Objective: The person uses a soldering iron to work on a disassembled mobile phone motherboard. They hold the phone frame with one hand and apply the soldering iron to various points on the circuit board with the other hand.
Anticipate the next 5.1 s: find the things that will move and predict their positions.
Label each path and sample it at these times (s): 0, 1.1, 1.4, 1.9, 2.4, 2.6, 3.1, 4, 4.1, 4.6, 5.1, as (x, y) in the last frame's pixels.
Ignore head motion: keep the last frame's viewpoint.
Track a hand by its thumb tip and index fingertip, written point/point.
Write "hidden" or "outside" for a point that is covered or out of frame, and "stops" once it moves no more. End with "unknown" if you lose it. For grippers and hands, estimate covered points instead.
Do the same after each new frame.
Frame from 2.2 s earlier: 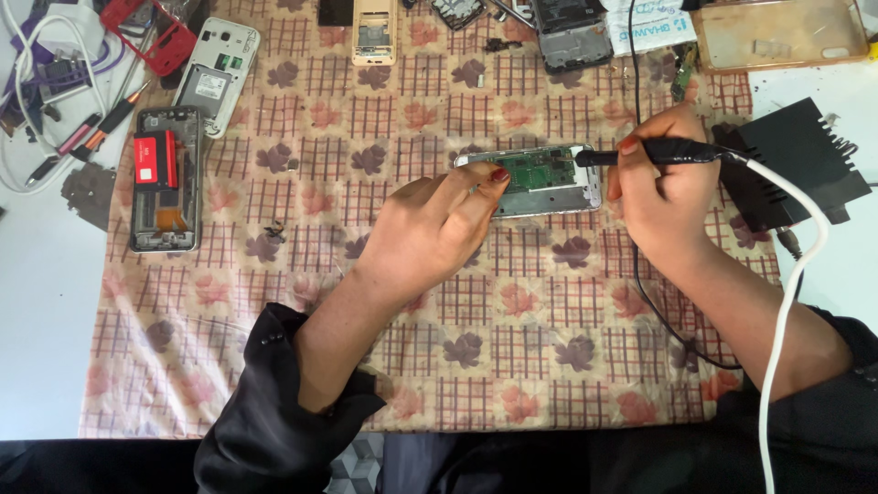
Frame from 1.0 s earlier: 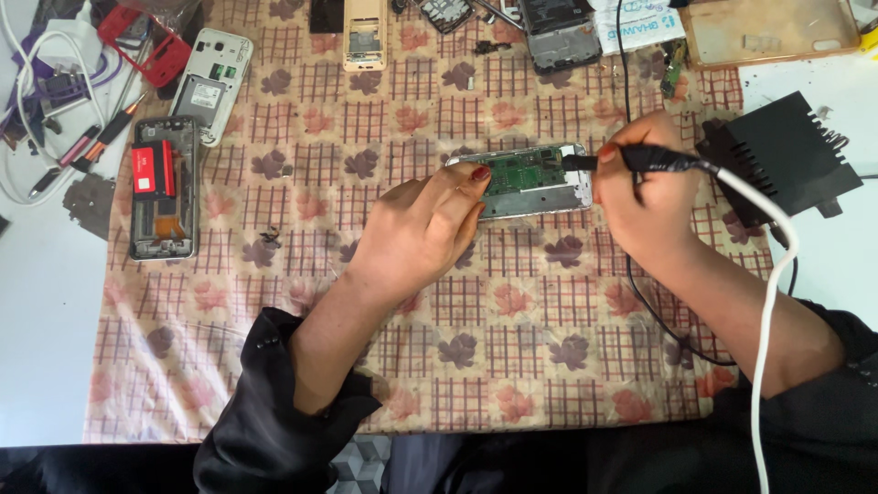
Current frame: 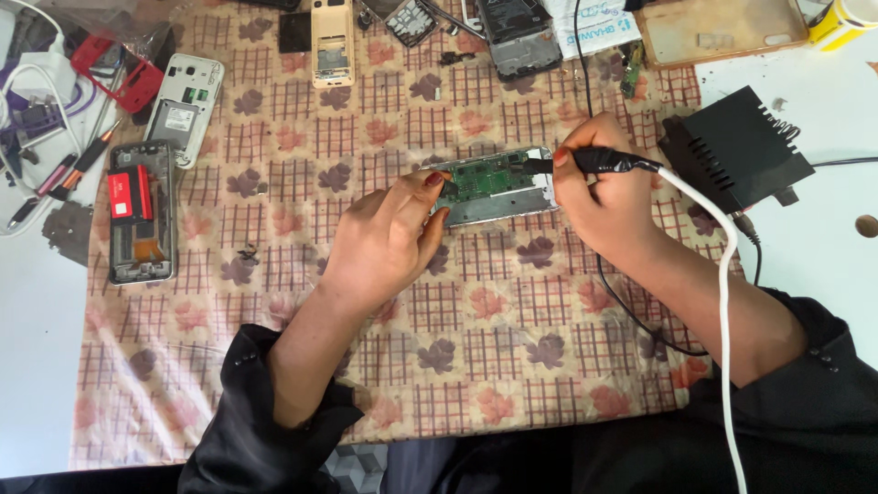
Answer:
black soldering iron with white cord: (590, 161) (577, 172) (569, 181) (579, 162) (586, 163) (588, 164) (584, 167) (604, 143) (598, 148) (594, 153) (585, 167)
right hand: (560, 159)/(567, 159) (548, 163)/(565, 169) (539, 170)/(556, 173) (552, 163)/(562, 164) (558, 160)/(568, 162) (560, 159)/(570, 164) (558, 162)/(567, 166) (576, 134)/(587, 146) (571, 143)/(582, 150) (567, 149)/(575, 154) (557, 161)/(568, 160)

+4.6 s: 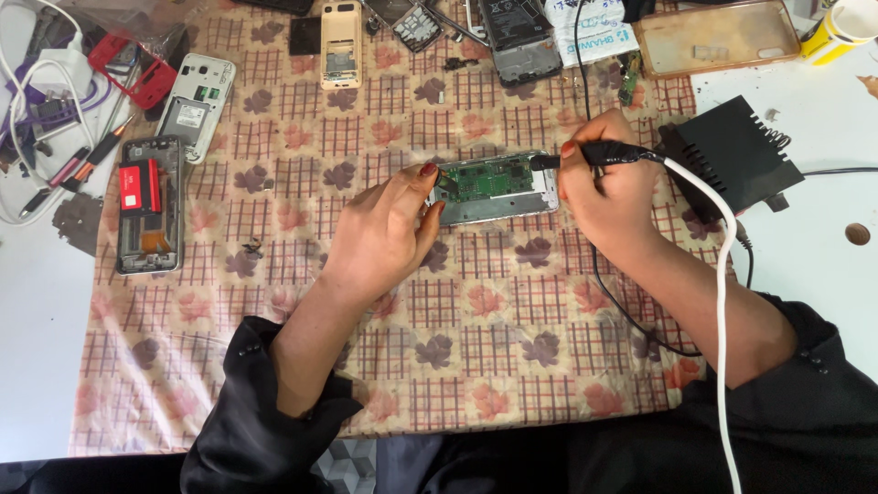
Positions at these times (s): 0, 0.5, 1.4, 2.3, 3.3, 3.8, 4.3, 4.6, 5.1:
black soldering iron with white cord: (594, 154) (585, 166) (605, 133) (600, 146) (603, 145) (593, 154) (587, 158) (587, 156) (601, 148)
right hand: (568, 149)/(576, 154) (558, 160)/(569, 160) (580, 128)/(584, 138) (572, 143)/(581, 150) (576, 140)/(587, 149) (568, 152)/(576, 154) (565, 156)/(570, 155) (563, 156)/(570, 155) (575, 144)/(583, 151)

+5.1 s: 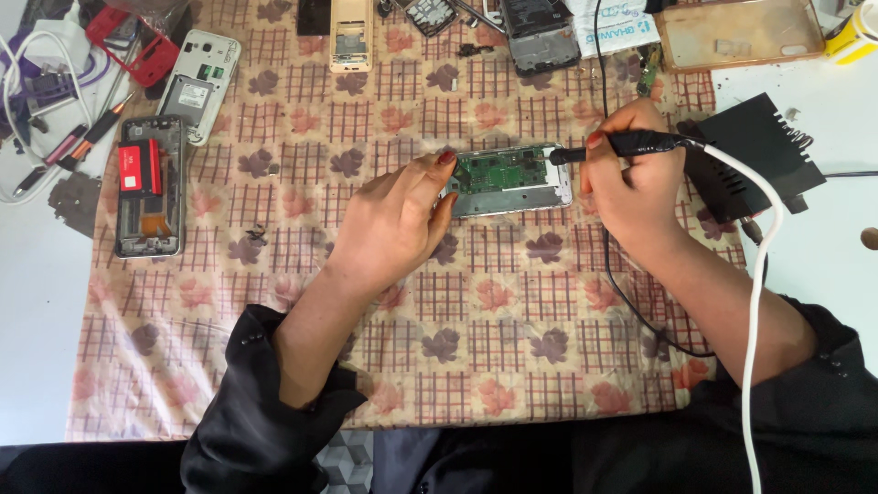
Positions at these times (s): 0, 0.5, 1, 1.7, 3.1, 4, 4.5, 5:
black soldering iron with white cord: (621, 143) (607, 159) (606, 160) (613, 157) (609, 157) (613, 154) stops
right hand: (593, 139)/(602, 145) (579, 154)/(589, 153) (583, 154)/(591, 156) (588, 153)/(593, 153) (584, 156)/(592, 157) (586, 152)/(594, 152) stops

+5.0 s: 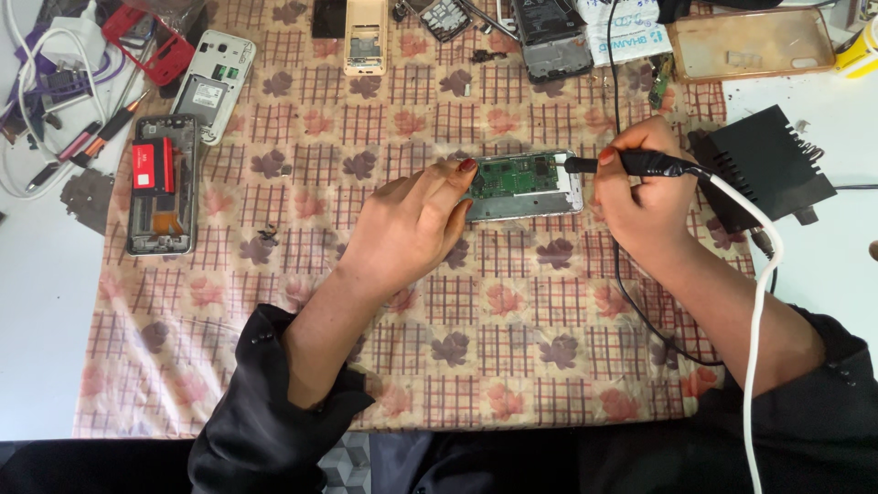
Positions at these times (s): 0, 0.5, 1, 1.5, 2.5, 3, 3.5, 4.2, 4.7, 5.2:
black soldering iron with white cord: (632, 162) (616, 178) (645, 139) (639, 151) (619, 170) (648, 133) (655, 134) (638, 148) (608, 187) (645, 138)
right hand: (604, 155)/(613, 157) (591, 166)/(604, 166) (621, 133)/(628, 141) (616, 144)/(622, 152) (596, 160)/(606, 162) (623, 129)/(629, 137) (632, 127)/(637, 136) (613, 143)/(620, 151) (583, 173)/(596, 176) (622, 133)/(628, 143)

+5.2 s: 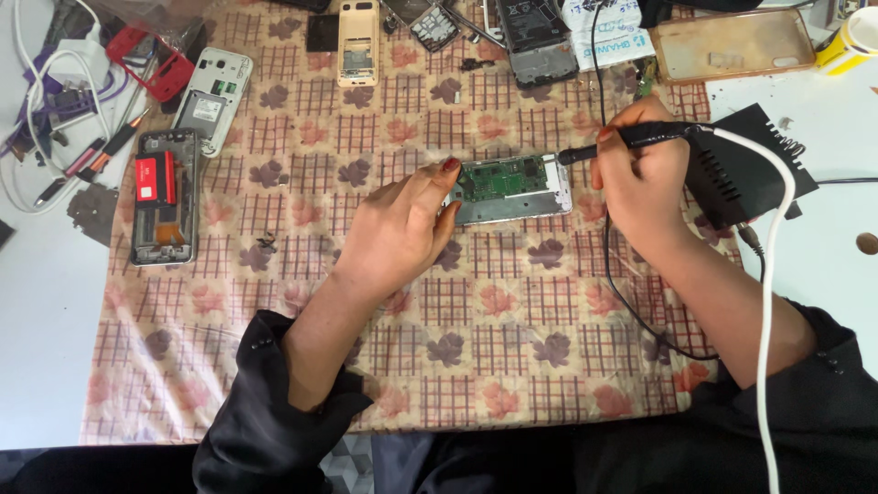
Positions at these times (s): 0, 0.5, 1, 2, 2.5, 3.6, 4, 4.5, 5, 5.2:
black soldering iron with white cord: (630, 137) (629, 145) (618, 158) (615, 154) (629, 137) (606, 166) (611, 158) (614, 149) (645, 133) (647, 136)
right hand: (607, 133)/(614, 142) (607, 137)/(614, 146) (594, 152)/(599, 153) (594, 146)/(603, 153) (605, 134)/(613, 143) (585, 160)/(592, 161) (587, 153)/(596, 157) (590, 145)/(598, 152) (624, 127)/(627, 135) (625, 129)/(630, 143)

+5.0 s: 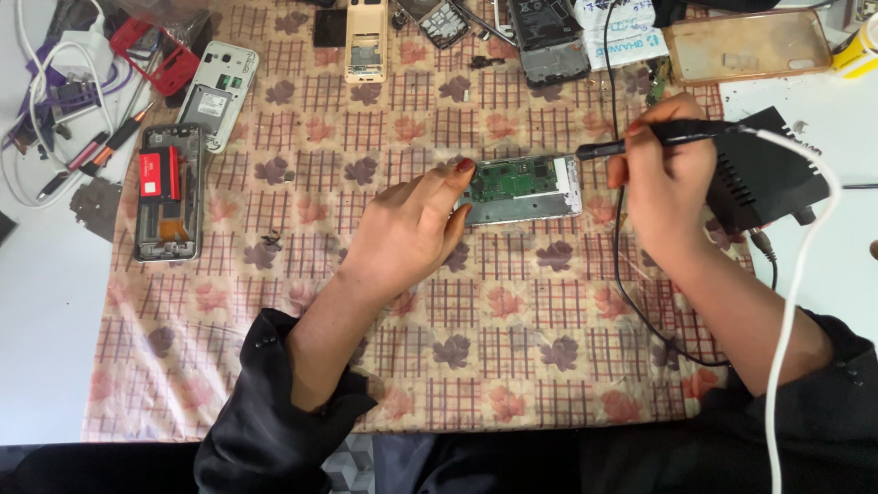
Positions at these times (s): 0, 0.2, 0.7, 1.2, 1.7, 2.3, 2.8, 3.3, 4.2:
black soldering iron with white cord: (658, 134) (660, 138) (643, 158) (637, 161) (621, 182) (658, 127) (656, 137) (639, 157) (639, 147)
right hand: (637, 128)/(640, 136) (638, 129)/(643, 145) (617, 146)/(628, 156) (610, 154)/(622, 159) (595, 173)/(604, 173) (636, 125)/(638, 131) (632, 130)/(637, 139) (617, 155)/(623, 157) (617, 145)/(621, 150)

